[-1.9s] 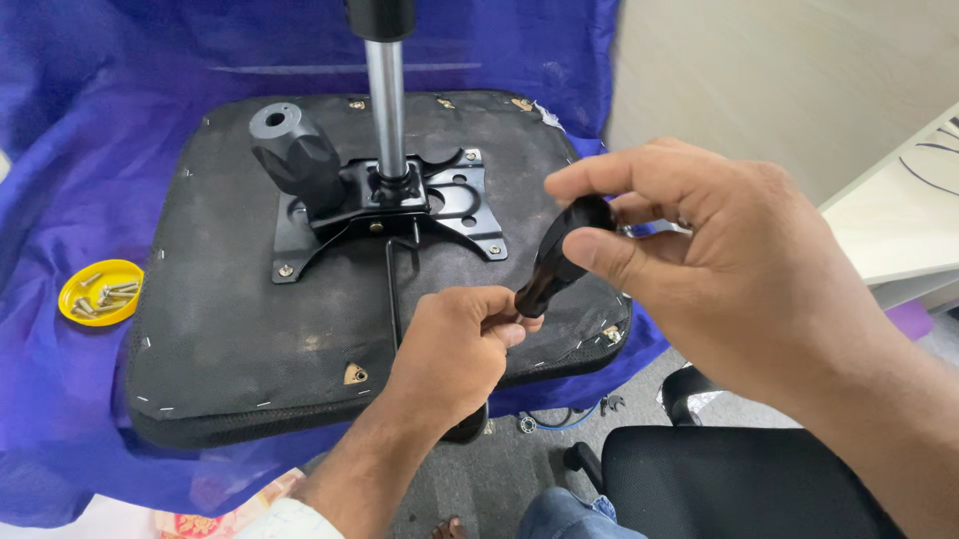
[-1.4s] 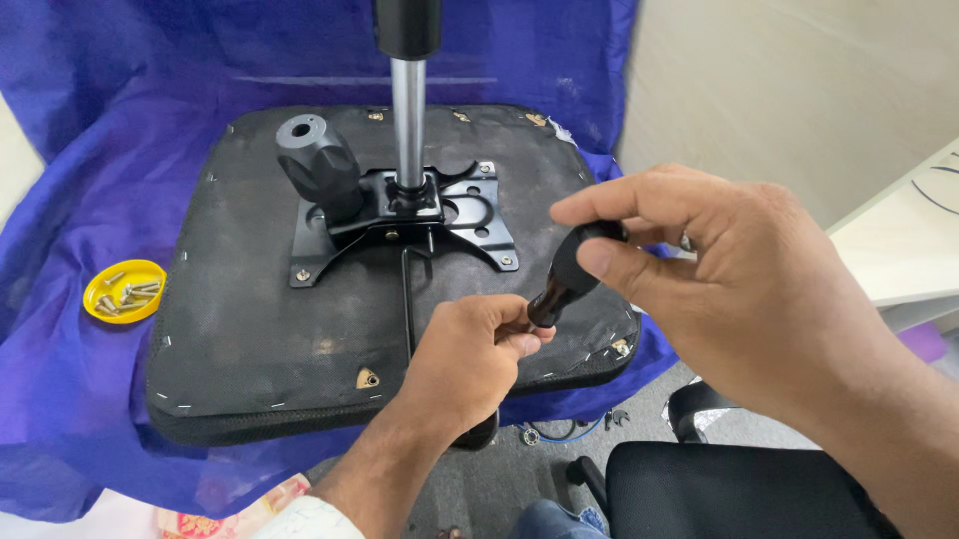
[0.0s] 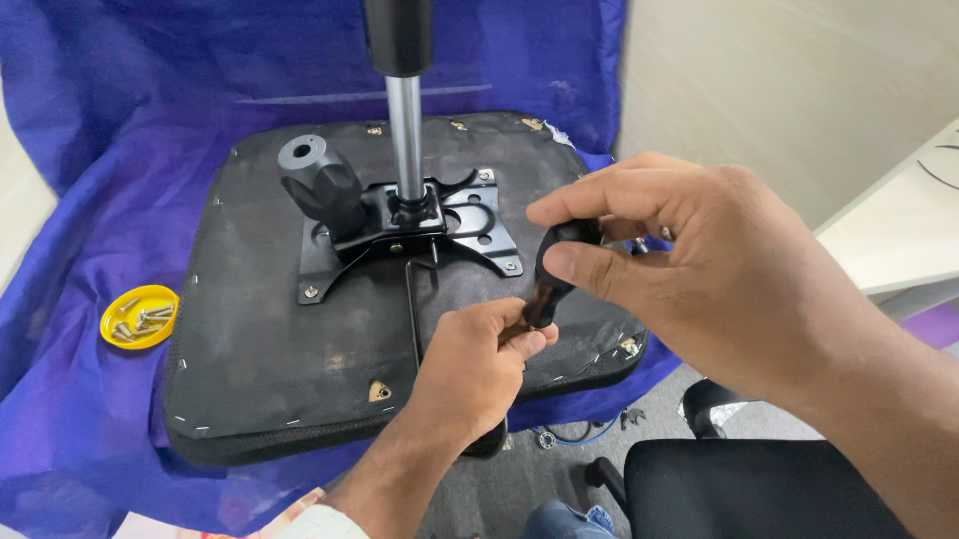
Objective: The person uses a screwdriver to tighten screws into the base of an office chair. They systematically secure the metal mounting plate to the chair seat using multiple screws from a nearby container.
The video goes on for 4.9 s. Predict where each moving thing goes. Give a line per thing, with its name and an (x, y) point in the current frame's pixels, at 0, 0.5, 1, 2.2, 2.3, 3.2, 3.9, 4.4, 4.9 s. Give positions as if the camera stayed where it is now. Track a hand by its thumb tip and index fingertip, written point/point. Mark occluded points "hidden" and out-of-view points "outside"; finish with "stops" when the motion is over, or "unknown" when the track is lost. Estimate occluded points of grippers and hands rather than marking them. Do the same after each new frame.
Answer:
black-handled screwdriver: (554, 277) (563, 277) (567, 286) (578, 280) (582, 279) (581, 303) (588, 302) (584, 295) (586, 277)
left hand: (547, 332)/(549, 328) (544, 342)/(547, 335) (547, 338)/(546, 317) (541, 349)/(543, 334) (538, 344)/(545, 323) (543, 353)/(542, 334) (534, 361)/(523, 359) (557, 356)/(553, 348) (557, 357)/(541, 351)
right hand: (564, 263)/(549, 232) (597, 261)/(575, 224) (619, 245)/(571, 244) (597, 263)/(554, 242) (614, 260)/(564, 243) (568, 282)/(571, 287) (606, 307)/(576, 295) (600, 281)/(583, 252) (559, 243)/(585, 234)

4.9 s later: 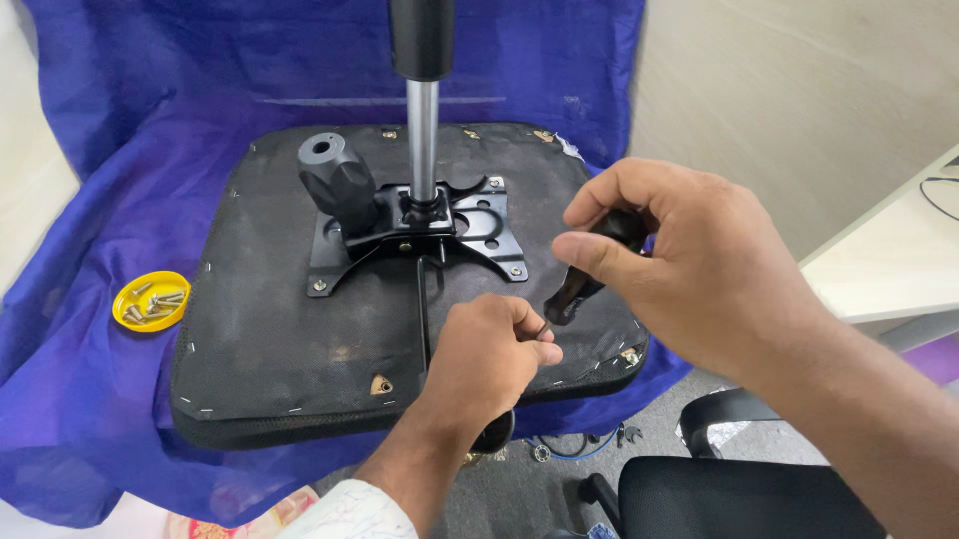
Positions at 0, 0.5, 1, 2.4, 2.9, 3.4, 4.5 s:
left hand: (556, 356)/(541, 349) (541, 329)/(544, 333) (546, 344)/(561, 344) (537, 331)/(551, 337) (542, 344)/(554, 342) (549, 340)/(553, 329) (546, 335)/(554, 336)
right hand: (562, 242)/(586, 235) (552, 231)/(542, 230) (595, 272)/(587, 244) (547, 263)/(575, 245) (574, 277)/(593, 264) (564, 266)/(579, 265) (581, 282)/(569, 248)

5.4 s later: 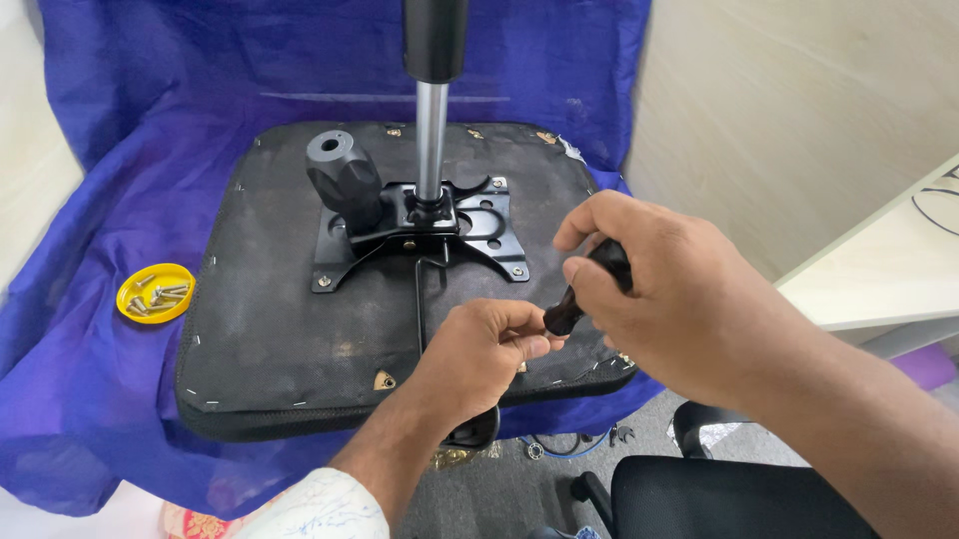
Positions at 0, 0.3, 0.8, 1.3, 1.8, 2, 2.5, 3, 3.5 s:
black-handled screwdriver: (580, 295) (582, 295) (578, 296) (575, 295) (574, 304) (580, 302) (632, 278) (608, 300) (617, 285)
left hand: (548, 344)/(557, 343) (550, 347)/(557, 346) (549, 346)/(557, 342) (550, 347)/(555, 348) (532, 351)/(521, 350) (525, 357)/(522, 343) (526, 359)/(518, 340) (520, 358)/(520, 341) (544, 352)/(507, 351)
right hand: (566, 271)/(572, 262) (574, 284)/(579, 254) (572, 291)/(573, 263) (590, 298)/(573, 281) (574, 319)/(540, 271) (595, 322)/(558, 272) (657, 297)/(622, 273) (621, 309)/(595, 288) (624, 292)/(608, 278)

